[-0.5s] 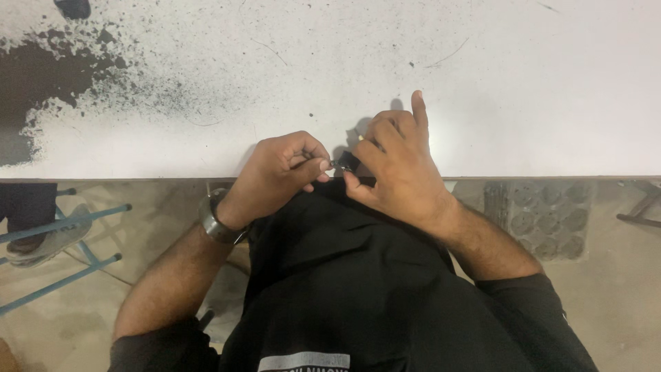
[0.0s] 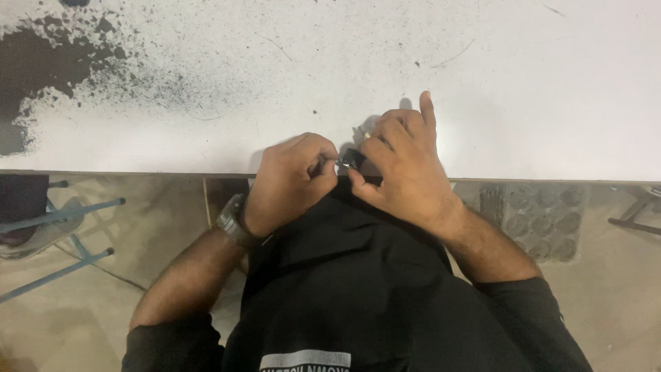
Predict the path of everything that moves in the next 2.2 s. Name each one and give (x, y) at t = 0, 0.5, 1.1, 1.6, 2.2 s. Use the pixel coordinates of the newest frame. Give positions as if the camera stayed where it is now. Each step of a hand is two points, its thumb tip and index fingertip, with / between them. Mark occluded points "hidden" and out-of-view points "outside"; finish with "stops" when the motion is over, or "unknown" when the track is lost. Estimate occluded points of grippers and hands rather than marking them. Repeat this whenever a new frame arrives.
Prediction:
small black plastic part: (352, 159) (351, 154) (352, 142) (439, 25) (439, 25)
small black plastic part: (74, 2) hidden hidden hidden (358, 151)
small cream-handled tool: (367, 135) (375, 184) (392, 182) (424, 132) (383, 132)
left hand: (332, 164)/(331, 155) (342, 164)/(340, 157) (339, 148)/(331, 139) unknown
right hand: (355, 177)/(361, 147) (367, 182)/(372, 172) (386, 160)/(386, 151) (419, 136)/(416, 129) (360, 171)/(369, 137)

